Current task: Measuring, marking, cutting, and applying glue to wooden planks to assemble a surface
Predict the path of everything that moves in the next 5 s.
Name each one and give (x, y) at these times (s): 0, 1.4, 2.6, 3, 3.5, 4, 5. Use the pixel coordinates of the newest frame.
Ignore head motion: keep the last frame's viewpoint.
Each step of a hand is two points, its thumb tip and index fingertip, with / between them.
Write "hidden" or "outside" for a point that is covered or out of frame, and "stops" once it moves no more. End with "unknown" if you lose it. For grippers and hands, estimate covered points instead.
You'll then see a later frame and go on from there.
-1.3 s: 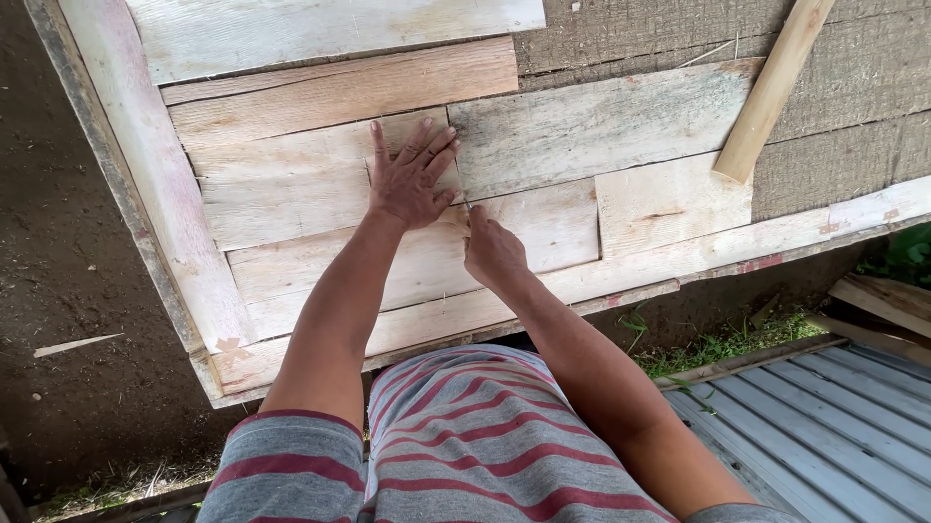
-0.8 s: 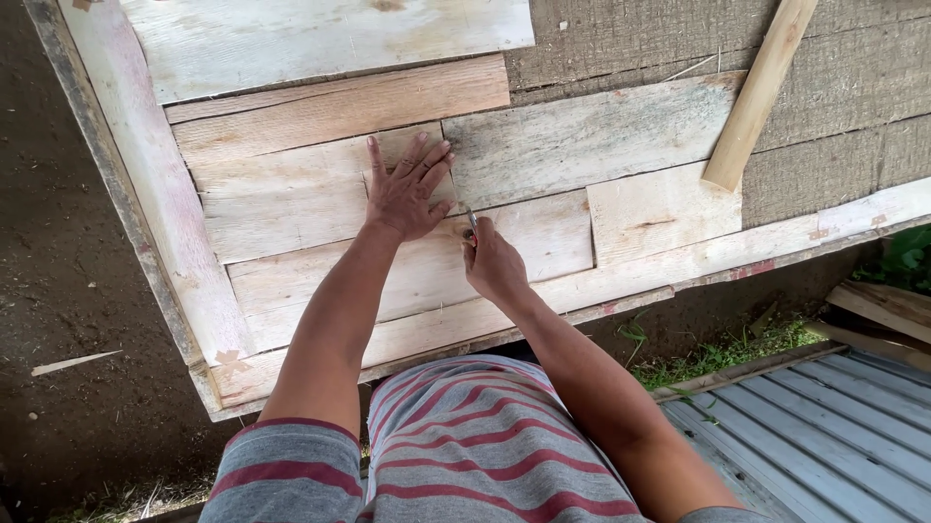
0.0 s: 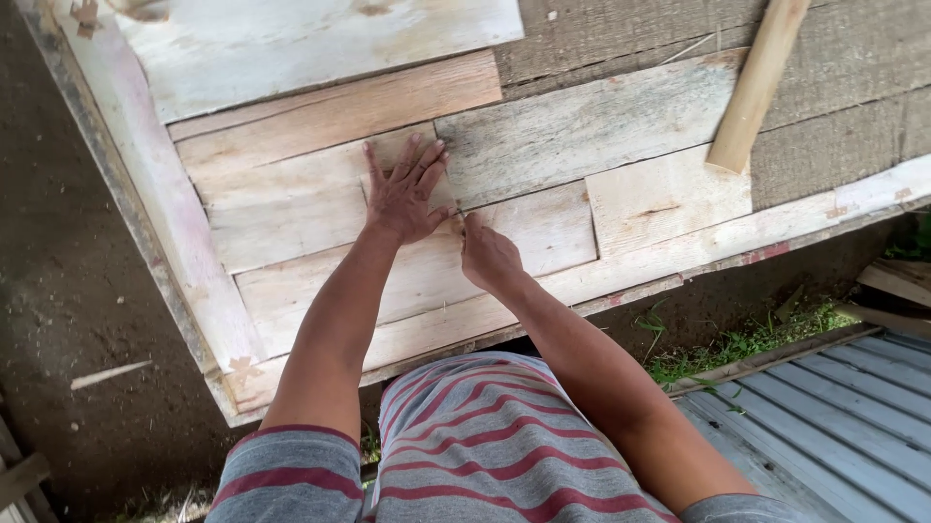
red utility knife: (464, 225) (735, 209) (756, 168) (749, 169) (749, 153) (766, 120) (584, 236)
long narrow yellowish veneer strip: (765, 65) (765, 65) (759, 27) (778, 19) (823, 80) (798, 30) (798, 30)
left hand: (454, 207)/(448, 155) (603, 230)/(591, 183) (746, 166)/(697, 148) (763, 147)/(712, 148) (772, 128)/(744, 115) (728, 137)/(700, 129) (468, 266)/(432, 247)
right hand: (465, 243)/(467, 232) (720, 203)/(745, 192) (745, 150)/(759, 142) (743, 142)/(750, 145) (761, 117)/(771, 121) (774, 74)/(783, 81) (558, 236)/(558, 210)

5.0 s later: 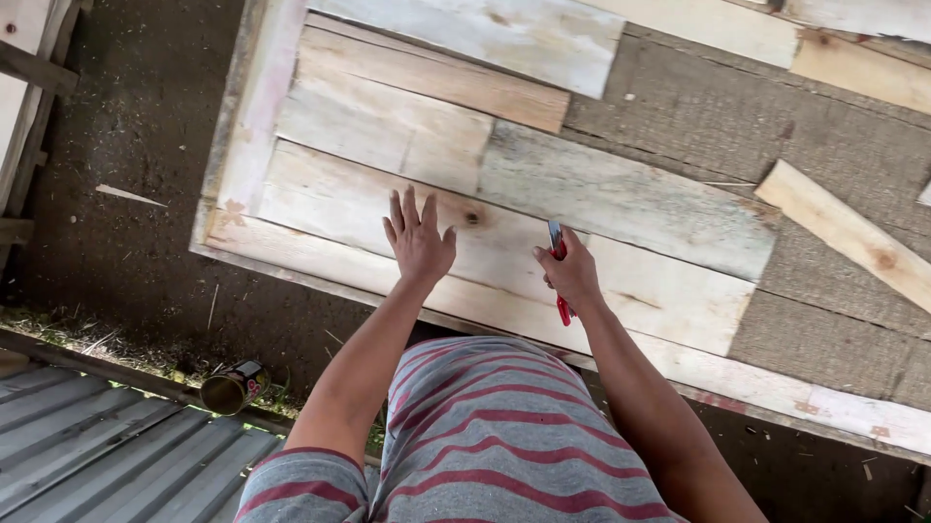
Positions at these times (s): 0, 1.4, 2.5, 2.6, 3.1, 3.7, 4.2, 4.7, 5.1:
red utility knife: (560, 266) (460, 222) (439, 206) (434, 202) (384, 91) outside outside (411, 105) (420, 199)
clear plastic cup with brown contents: outside outside outside outside outside outside outside (427, 37) (441, 100)
strip of brown paper tape: hidden hidden hidden hidden hidden hidden hidden outside (381, 2)
left hand: (452, 231)/(433, 196) (348, 238)/(339, 185) (315, 215)/(321, 188) (313, 194)/(318, 173) (320, 18)/outside outside outside outside (332, 67)/(340, 65)
right hand: (538, 250)/(552, 234) (449, 232)/(464, 196) (432, 222)/(453, 197) (414, 203)/(443, 204) (374, 47)/(392, 50) outside outside (428, 58)/(442, 58) (441, 144)/(460, 169)

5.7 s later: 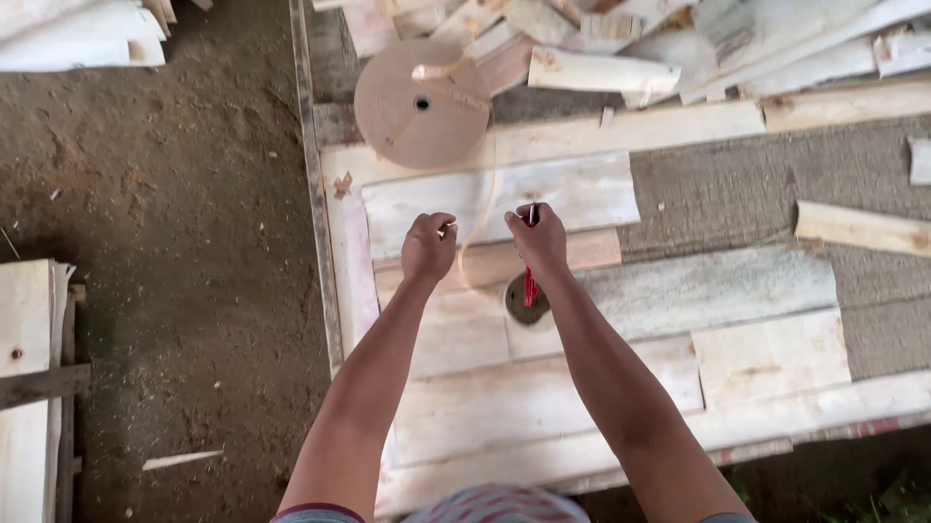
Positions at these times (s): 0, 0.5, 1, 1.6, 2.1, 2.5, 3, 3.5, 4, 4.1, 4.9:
red utility knife: (529, 261) (512, 155) (513, 156) (509, 158) (512, 225) (516, 355) (533, 426) (591, 424) (604, 403) (601, 405) (621, 415)
strip of brown paper tape: (484, 211) (474, 224) (497, 214) (490, 209) (479, 240) (493, 329) (509, 376) (554, 371) (562, 339) (565, 348) (569, 343)
left hand: (450, 230)/(452, 223) (486, 121)/(494, 112) (492, 119)/(500, 114) (485, 113)/(492, 121) (504, 148)/(501, 134) (490, 296)/(497, 307) (505, 330)/(513, 335) (547, 314)/(556, 324) (544, 303)/(563, 309) (569, 321)/(561, 309) (543, 305)/(542, 301)
right hand: (508, 217)/(517, 217) (489, 132)/(502, 134) (499, 130)/(507, 142) (501, 127)/(505, 135) (509, 175)/(509, 177) (493, 302)/(496, 311) (514, 363)/(509, 374) (565, 375)/(541, 380) (570, 358)/(573, 354) (569, 361)/(570, 358) (598, 367)/(606, 354)

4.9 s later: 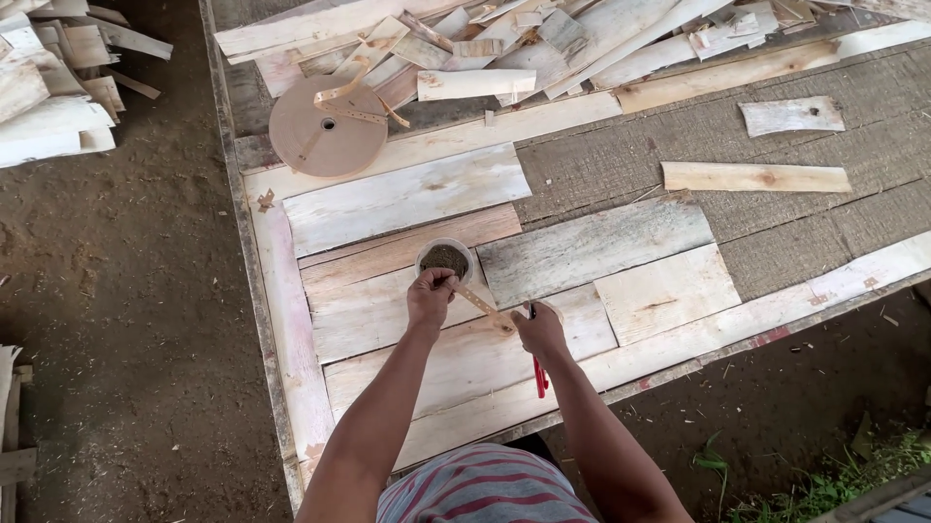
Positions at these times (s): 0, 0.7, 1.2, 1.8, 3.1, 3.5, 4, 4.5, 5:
red utility knife: (537, 360) (505, 345) (491, 324) (508, 339) (545, 387) (531, 416) (417, 481) (386, 499) (372, 516)
strip of brown paper tape: (482, 305) (470, 303) (456, 283) (472, 295) (527, 328) (506, 360) (390, 427) (365, 468) (352, 490)
left hand: (453, 275)/(453, 272) (458, 287)/(454, 279) (429, 289)/(409, 273) (447, 312)/(439, 307) (506, 366)/(505, 332) (478, 363)/(483, 325) (347, 434)/(350, 401) (328, 436)/(346, 406) (328, 438)/(345, 409)
right hand: (506, 318)/(517, 311) (468, 304)/(474, 310) (458, 287)/(464, 286) (473, 301)/(494, 306) (509, 353)/(520, 358) (512, 375)/(515, 383) (390, 431)/(396, 437) (354, 453)/(363, 458) (341, 467)/(348, 473)

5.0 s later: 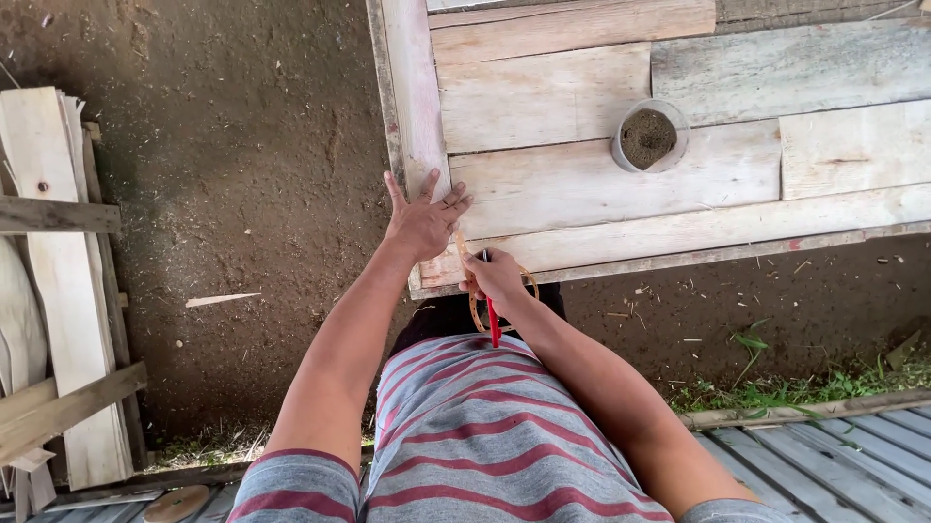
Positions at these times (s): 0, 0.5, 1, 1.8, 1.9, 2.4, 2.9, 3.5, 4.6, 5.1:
red utility knife: (490, 305) (487, 303) (488, 301) (488, 302) (489, 303) (504, 301) (494, 250) (527, 262) (497, 244) (470, 225)
left hand: (454, 224)/(472, 200) (463, 233)/(470, 201) (463, 232)/(470, 201) (467, 241)/(470, 199) (468, 242)/(470, 198) (468, 251)/(472, 199) (471, 264)/(472, 203) (461, 262)/(470, 200) (468, 257)/(466, 191) (462, 263)/(436, 215)
right hand: (463, 255)/(468, 263) (460, 252)/(462, 262) (457, 255)/(462, 266) (458, 257)/(463, 266) (458, 259)/(463, 266) (475, 256)/(478, 263) (486, 254)/(497, 254) (473, 258)/(474, 256) (472, 239)/(486, 235) (464, 237)/(478, 235)

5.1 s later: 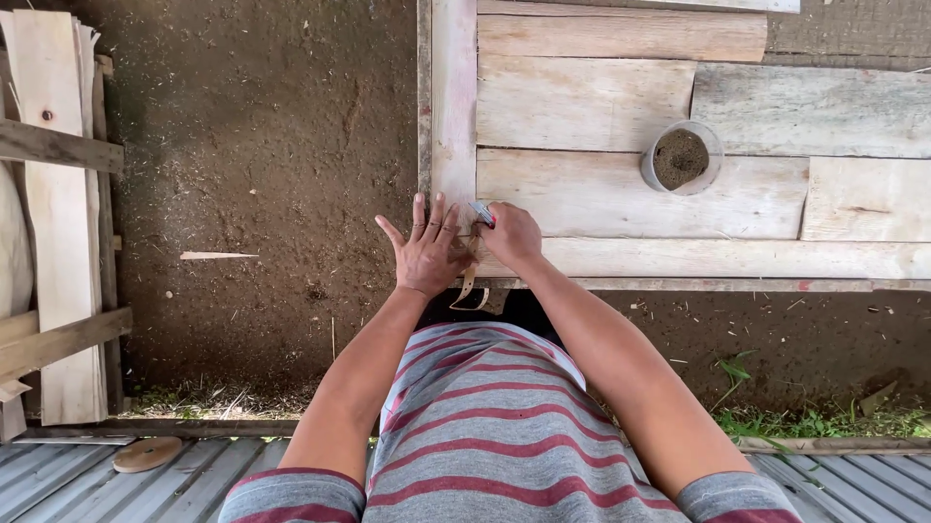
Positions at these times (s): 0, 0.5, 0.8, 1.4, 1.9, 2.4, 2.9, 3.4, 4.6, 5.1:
red utility knife: (487, 219) (491, 206) (495, 204) (566, 277) (569, 282) (511, 267) (508, 285) (508, 282) hidden hidden
strip of brown paper tape: (468, 283) (473, 288) (474, 290) (477, 290) (475, 287) (477, 293) (477, 286) (485, 280) (623, 73) (623, 73)
left hand: (475, 258)/(456, 205) (470, 263)/(460, 208) (474, 263)/(469, 213) (481, 257)/(481, 220) (482, 260)/(478, 222) (478, 270)/(479, 221) (474, 259)/(467, 201) (478, 242)/(460, 196) (566, 184)/(575, 147) (493, 223)/(493, 174)
right hand: (480, 231)/(493, 231) (482, 223)/(490, 218) (488, 219)/(496, 215) (500, 257)/(500, 257) (506, 258)/(504, 256) (482, 247)/(502, 246) (479, 261)/(494, 262) (493, 263)/(502, 253) (668, 191)/(662, 149) (627, 196)/(627, 174)

